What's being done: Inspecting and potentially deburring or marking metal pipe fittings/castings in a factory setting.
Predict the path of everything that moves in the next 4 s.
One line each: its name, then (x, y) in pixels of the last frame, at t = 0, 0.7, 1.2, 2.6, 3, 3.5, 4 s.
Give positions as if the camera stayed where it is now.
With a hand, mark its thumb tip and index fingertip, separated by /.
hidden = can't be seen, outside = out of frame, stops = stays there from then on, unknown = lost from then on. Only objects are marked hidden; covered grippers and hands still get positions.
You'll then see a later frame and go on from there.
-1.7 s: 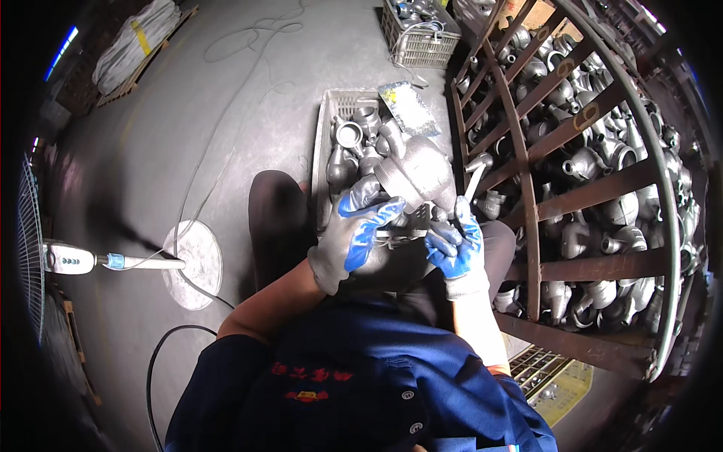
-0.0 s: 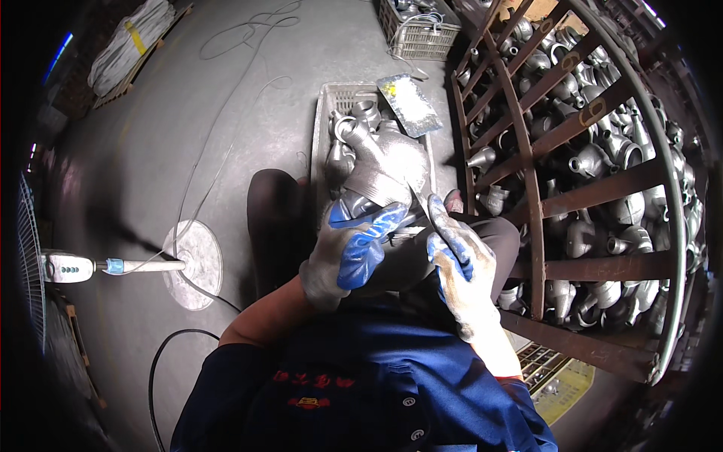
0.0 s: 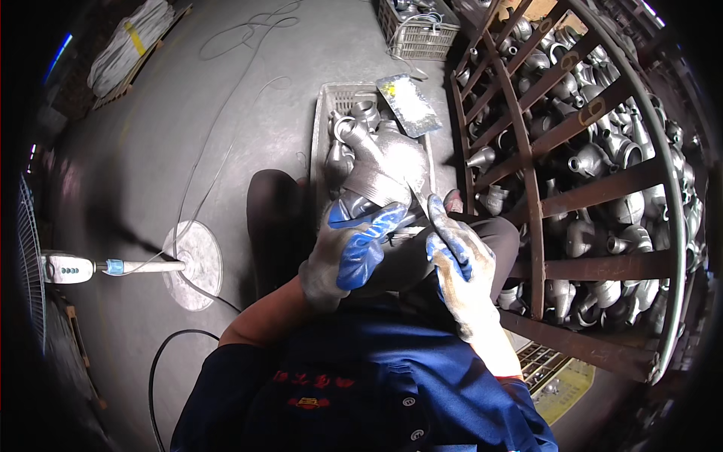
silver metal pipe casting: (384, 167) (386, 169) (386, 171) (389, 174) (389, 174) stops
left hand: (386, 216)/(396, 201) (387, 218)/(400, 197) (388, 219)/(399, 198) (390, 218)/(397, 207) (386, 213)/(397, 200) (376, 226)/(385, 212) (387, 224)/(395, 210)
right hand: (432, 249)/(432, 220) (439, 247)/(438, 212) (433, 250)/(434, 228) (438, 259)/(435, 231) (444, 252)/(444, 229) (449, 251)/(444, 220) (441, 252)/(441, 228)

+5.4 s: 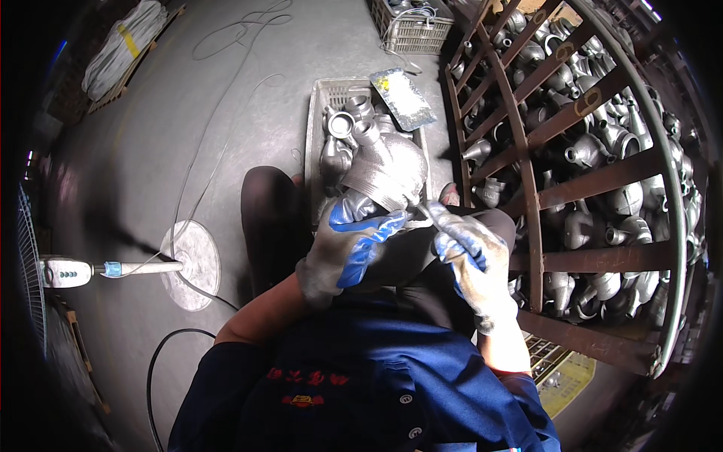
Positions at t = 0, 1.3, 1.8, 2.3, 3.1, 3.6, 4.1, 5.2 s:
silver metal pipe casting: (385, 171) (391, 174) (397, 178) (399, 177) (396, 177) (396, 176) (395, 179) (392, 174)
thin metal scraper with dark handle: (430, 217) (423, 223) (431, 229) (444, 234) (432, 220) (442, 230) (432, 228) (430, 227)
left hand: (387, 215)/(392, 200) (385, 224)/(386, 204) (388, 233)/(391, 208) (388, 239)/(396, 200) (387, 235)/(392, 201) (388, 226)/(394, 205) (396, 226)/(401, 205) (383, 240)/(392, 219)
right hand: (448, 243)/(440, 214) (433, 251)/(430, 223) (455, 266)/(440, 231) (470, 258)/(450, 228) (449, 250)/(442, 218) (457, 254)/(450, 232) (460, 260)/(444, 233) (448, 253)/(442, 230)

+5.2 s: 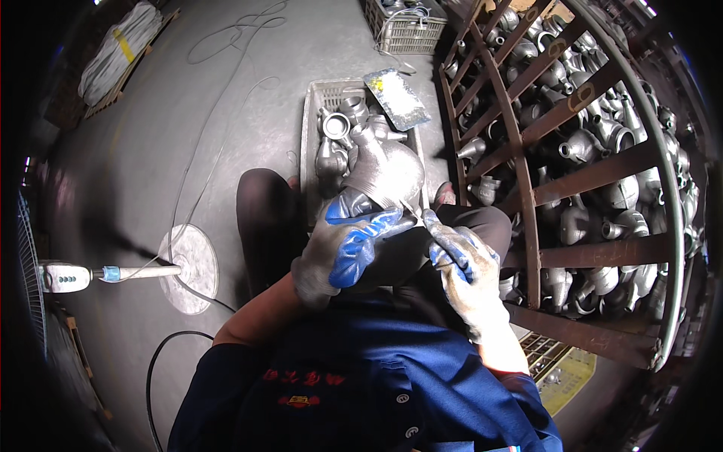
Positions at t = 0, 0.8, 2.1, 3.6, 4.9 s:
silver metal pipe casting: (385, 173) (389, 176) (410, 228) (427, 228) (429, 233)
thin metal scraper with dark handle: (425, 225) (425, 218) (481, 205) (504, 198) (500, 192)
left hand: (378, 240)/(386, 218) (389, 226)/(396, 203) (406, 245)/(410, 223) (415, 271)/(431, 230) (409, 253)/(416, 237)
right hand: (443, 251)/(436, 228) (442, 255)/(433, 225) (438, 215)/(440, 192) (465, 207)/(461, 193) (460, 211)/(458, 196)

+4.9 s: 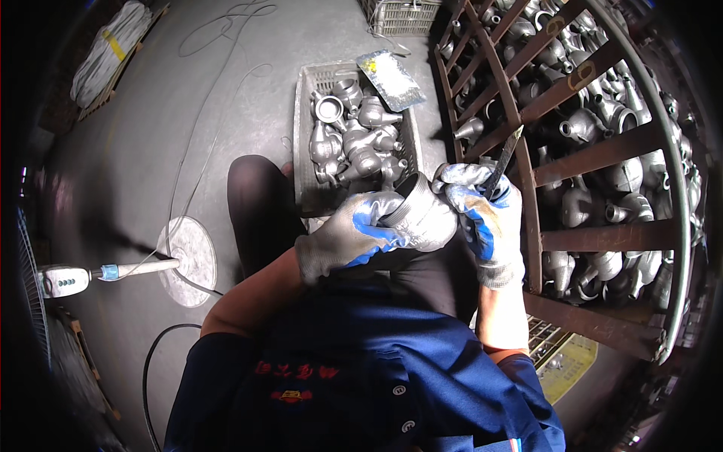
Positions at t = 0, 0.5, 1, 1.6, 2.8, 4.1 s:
silver metal pipe casting: (425, 215) (411, 191) (410, 191) (406, 191) (414, 169) (389, 177)
thin metal scraper with dark handle: (498, 172) (454, 169) (473, 147) (455, 155) (455, 216) (465, 198)
left hand: (405, 236)/(412, 219) (394, 225)/(398, 203) (390, 223)/(387, 195) (403, 230)/(415, 203) (371, 185)/(372, 158) (380, 189)/(393, 160)
right hand: (457, 192)/(454, 176) (413, 219)/(459, 147) (456, 172)/(482, 131) (434, 180)/(447, 127) (438, 221)/(428, 218) (425, 210)/(431, 180)

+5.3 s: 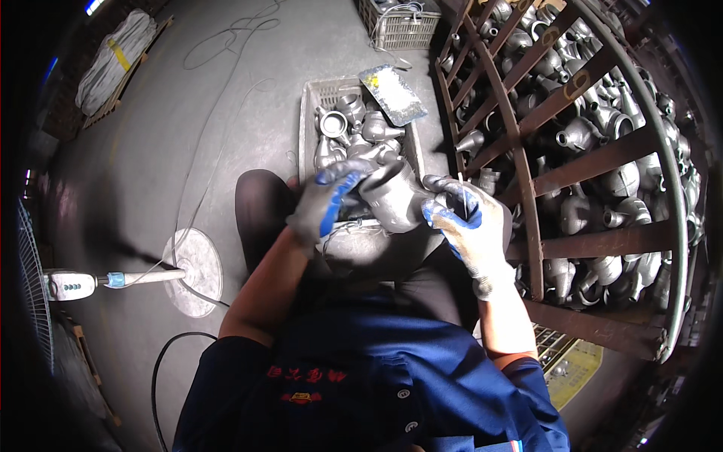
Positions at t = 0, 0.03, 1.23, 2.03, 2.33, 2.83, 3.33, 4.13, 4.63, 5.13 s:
silver metal pipe casting: (396, 198) (402, 201) (390, 162) (387, 168) (384, 166) (382, 161) (380, 163) (392, 166) (406, 199) (401, 213)
thin metal scraper with dark handle: (464, 201) (464, 201) (414, 207) (419, 227) (423, 216) (408, 210) (410, 213) (423, 214) (495, 198) (461, 191)
left hand: (353, 174)/(370, 162) (350, 174)/(368, 160) (376, 216)/(382, 198) (359, 186)/(384, 151) (374, 209)/(379, 152) (371, 204)/(380, 168) (371, 202)/(381, 165) (392, 211)/(394, 165) (395, 211)/(402, 193) (395, 209)/(398, 195)
right hand: (426, 210)/(434, 186) (428, 212)/(435, 185) (422, 239)/(422, 219) (437, 233)/(418, 216) (435, 228)/(416, 212) (420, 242)/(416, 218) (425, 238)/(422, 221) (431, 239)/(427, 216) (448, 207)/(456, 171) (422, 210)/(429, 175)

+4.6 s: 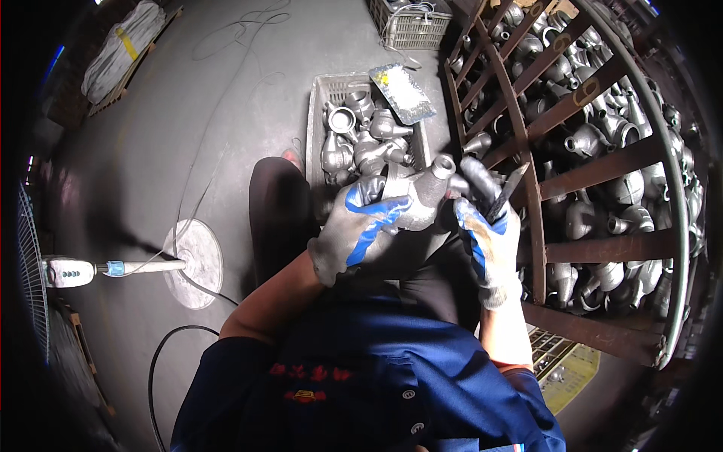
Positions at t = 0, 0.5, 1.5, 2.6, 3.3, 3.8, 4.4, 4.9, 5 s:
silver metal pipe casting: (413, 197) (408, 211) (444, 183) (437, 189) hidden hidden hidden hidden hidden
thin metal scraper with dark handle: (502, 199) (469, 190) (510, 187) (484, 186) (443, 171) (438, 189) (443, 193) (432, 103) (427, 96)
left hand: (402, 209)/(409, 191) (402, 207)/(405, 192) (384, 183)/(400, 165) (412, 201)/(412, 174) unknown
right hand: (455, 206)/(463, 171) (429, 208)/(437, 174) (493, 174)/(479, 167) (472, 180)/(462, 181) (443, 183)/(428, 170) (439, 190)/(427, 181) (444, 193)/(432, 184) (433, 108)/(430, 100) (429, 100)/(425, 92)

